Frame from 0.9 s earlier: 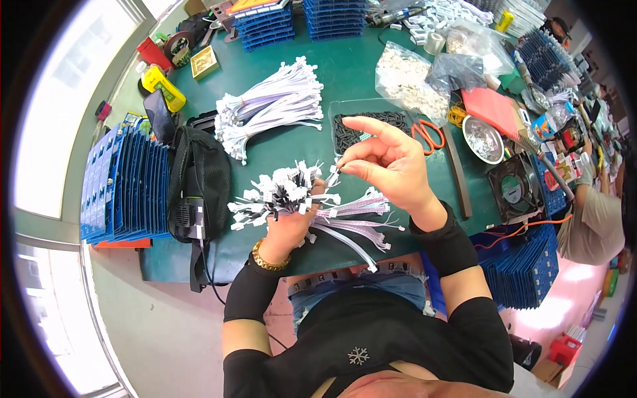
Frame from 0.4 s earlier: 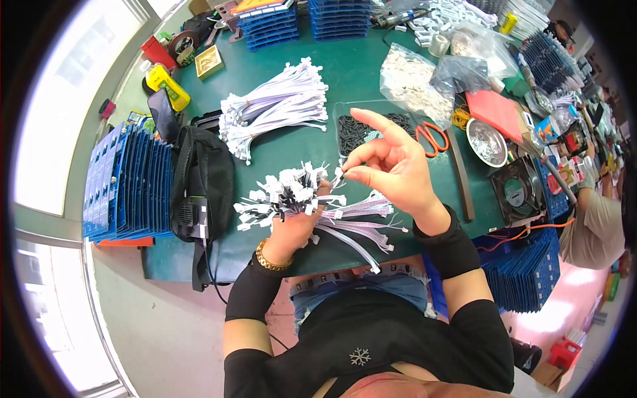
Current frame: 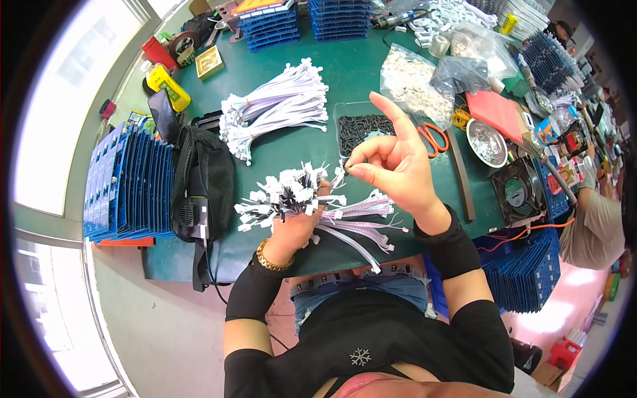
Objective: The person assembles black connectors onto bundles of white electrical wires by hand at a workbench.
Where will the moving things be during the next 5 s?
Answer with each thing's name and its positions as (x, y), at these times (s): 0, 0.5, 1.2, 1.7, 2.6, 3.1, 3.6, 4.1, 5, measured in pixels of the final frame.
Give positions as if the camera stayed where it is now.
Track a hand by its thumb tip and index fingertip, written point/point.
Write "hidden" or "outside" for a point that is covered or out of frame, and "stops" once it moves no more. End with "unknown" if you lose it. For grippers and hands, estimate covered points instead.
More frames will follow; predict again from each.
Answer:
bundle of white wires with connectors: (297, 198) (297, 198) (293, 194) (290, 190) stops
small black connector sleeve: hidden hidden hidden hidden hidden (373, 133) (360, 117) (339, 171) (336, 166)
left hand: (322, 199)/(325, 187) (325, 204)/(330, 191) (321, 192)/(320, 184) (316, 192)/(313, 181) (313, 188)/(308, 178) (316, 186)/(310, 176) (313, 189)/(307, 180) (316, 189)/(316, 186) (318, 189)/(319, 183)
right hand: (356, 170)/(374, 100) (356, 172)/(378, 98) (344, 188)/(364, 104) (358, 143)/(350, 124) (380, 147)/(376, 145) (382, 137)/(374, 130) (368, 121)/(363, 114) (343, 172)/(342, 163) (342, 167)/(345, 159)

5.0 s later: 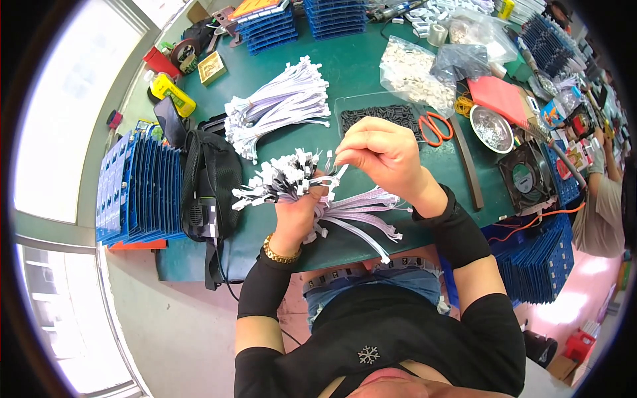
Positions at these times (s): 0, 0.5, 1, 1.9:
right hand: (341, 160)/(343, 151) (339, 168)/(339, 160) (344, 178)/(340, 169) (347, 174)/(322, 130)

